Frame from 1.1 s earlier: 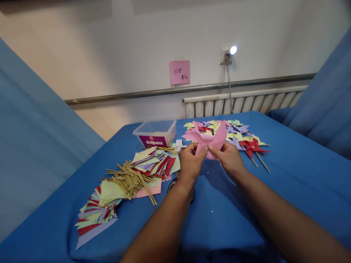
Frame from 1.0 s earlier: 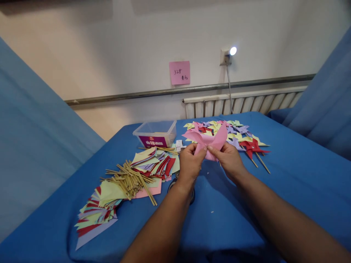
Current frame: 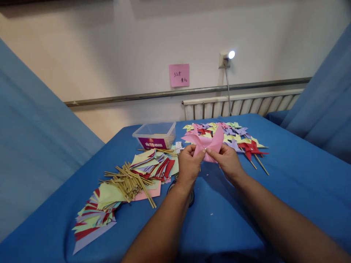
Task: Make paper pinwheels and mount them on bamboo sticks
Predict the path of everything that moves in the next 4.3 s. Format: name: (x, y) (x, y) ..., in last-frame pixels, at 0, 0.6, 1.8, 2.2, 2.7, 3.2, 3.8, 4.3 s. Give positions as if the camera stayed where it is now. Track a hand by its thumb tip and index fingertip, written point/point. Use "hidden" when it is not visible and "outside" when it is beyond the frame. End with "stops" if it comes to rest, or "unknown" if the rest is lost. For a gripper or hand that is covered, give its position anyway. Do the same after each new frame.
pink paper pinwheel: (206, 145) (215, 141) (194, 145) (201, 148) (202, 150) (173, 138) (160, 138) (133, 142)
left hand: (207, 150)/(203, 151) (208, 154)/(210, 146) (198, 146)/(195, 144) (206, 151)/(203, 147) (207, 152)/(202, 147) (180, 138)/(174, 138) (164, 139)/(160, 138) (140, 141)/(133, 141)
right hand: (207, 150)/(206, 148) (215, 144)/(217, 149) (208, 150)/(208, 141) (207, 149)/(208, 146) (212, 145)/(211, 145) (197, 162)/(197, 163) (195, 171)/(194, 172) (197, 170)/(195, 170)

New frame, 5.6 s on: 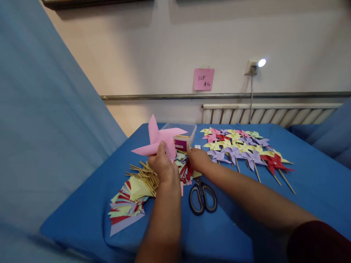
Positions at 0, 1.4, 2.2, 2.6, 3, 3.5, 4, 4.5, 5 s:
pink paper pinwheel: (160, 141) (164, 140) (221, 151) (220, 149) (219, 148) (220, 148) stops
bamboo stick: hidden hidden (241, 174) (233, 176) (233, 177) (233, 174) stops
left hand: (165, 142)/(159, 141) (169, 141)/(163, 139) (224, 155)/(220, 155) (223, 153)/(218, 155) (224, 153)/(217, 154) (226, 153)/(219, 153) stops
right hand: (190, 159)/(189, 156) (198, 162)/(195, 161) (242, 157)/(239, 155) (229, 159)/(227, 160) (228, 158)/(225, 161) (229, 157)/(229, 160) stops

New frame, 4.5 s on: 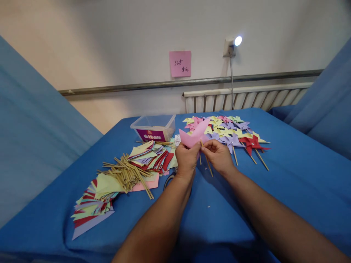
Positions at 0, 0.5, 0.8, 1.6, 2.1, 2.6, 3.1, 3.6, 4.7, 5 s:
pink paper pinwheel: (195, 137) (195, 136) (194, 136) (194, 135) (194, 135) (195, 136) (194, 136) (196, 136) (201, 139) (205, 140)
left hand: (201, 142)/(196, 143) (201, 143)/(195, 143) (201, 142)/(195, 142) (200, 142)/(195, 143) (201, 141)/(195, 142) (201, 141)/(195, 143) (200, 142)/(195, 143) (202, 142)/(196, 144) (207, 142)/(201, 140) (210, 147)/(204, 142)
right hand: (199, 147)/(203, 149) (200, 148)/(203, 150) (200, 146)/(203, 150) (201, 145)/(203, 149) (201, 145)/(204, 150) (200, 146)/(204, 150) (200, 147)/(204, 150) (201, 147)/(205, 151) (212, 139)/(215, 130) (208, 143)/(209, 137)

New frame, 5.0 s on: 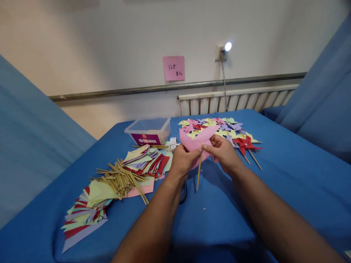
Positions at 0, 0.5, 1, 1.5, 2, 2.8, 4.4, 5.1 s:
pink paper pinwheel: (199, 143) (197, 141) (196, 140) (185, 138) (185, 137) (193, 137) (193, 147) (196, 150)
bamboo stick: (200, 169) (198, 169) (197, 168) (192, 163) (193, 163) (195, 162) (191, 173) (193, 175)
left hand: (204, 150)/(199, 144) (203, 148)/(197, 145) (201, 147)/(195, 145) (191, 143)/(186, 143) (192, 143)/(186, 144) (188, 138)/(185, 139) (195, 147)/(191, 147) (200, 150)/(197, 150)
right hand: (202, 146)/(203, 140) (200, 144)/(206, 142) (200, 144)/(205, 142) (201, 144)/(208, 136) (191, 154)/(192, 153) (194, 151)/(192, 152) (204, 139)/(200, 142) (205, 139)/(203, 144)

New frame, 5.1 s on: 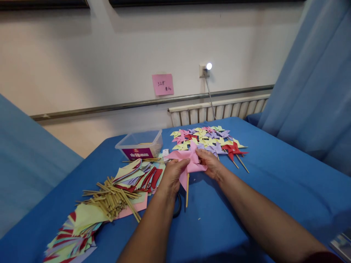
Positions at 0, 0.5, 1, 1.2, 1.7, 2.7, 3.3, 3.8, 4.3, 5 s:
pink paper pinwheel: (189, 161) (178, 155) (181, 152) (183, 150) (181, 150) (218, 145) (253, 147) (254, 150) (254, 138) (246, 135)
bamboo stick: (188, 187) (187, 175) (191, 174) (192, 172) (192, 171) (226, 164) (262, 159) (262, 160) (263, 147) hidden
left hand: (192, 161)/(190, 161) (180, 155)/(177, 155) (179, 152)/(179, 154) (176, 150)/(178, 151) (183, 152)/(181, 154) (193, 154)/(193, 152) (199, 159)/(197, 157) (201, 161)/(199, 158) (202, 163)/(200, 161) (205, 166)/(202, 164)
right hand: (196, 149)/(195, 154) (198, 147)/(191, 158) (185, 165)/(187, 168) (187, 163)/(189, 165) (186, 163)/(188, 165) (223, 160)/(225, 165) (263, 159)/(262, 163) (266, 162)/(265, 166) (266, 149)/(264, 153) (256, 144)/(255, 148)

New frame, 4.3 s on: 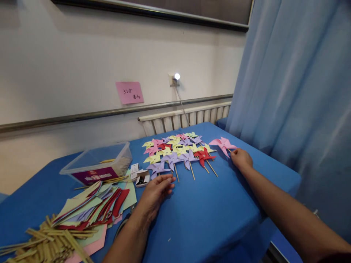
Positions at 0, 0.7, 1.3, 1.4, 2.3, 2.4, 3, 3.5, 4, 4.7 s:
pink paper pinwheel: (223, 145) (217, 142) (212, 144) (213, 143) (215, 149) stops
bamboo stick: (230, 152) hidden hidden hidden (224, 158) stops
stack of colored paper sheets: (95, 205) (95, 205) (95, 205) (95, 205) (95, 205) (95, 205) (100, 212) (92, 210) (91, 207) (89, 209)
left hand: (174, 179)/(172, 177) (177, 182)/(175, 179) (179, 183)/(177, 181) (179, 183)/(177, 181) (176, 193)/(178, 193) (173, 196)/(176, 198) (126, 220)/(129, 214) (109, 210)/(112, 214) (103, 211)/(106, 213) (103, 212)/(105, 215)
right hand: (233, 153)/(232, 157) (225, 150)/(225, 153) (220, 150)/(219, 152) (220, 150)/(220, 152) (171, 175)/(169, 173) (170, 177)/(168, 175) (163, 193)/(160, 193) (162, 196)/(159, 197) (163, 197)/(159, 198) (124, 222)/(123, 223)

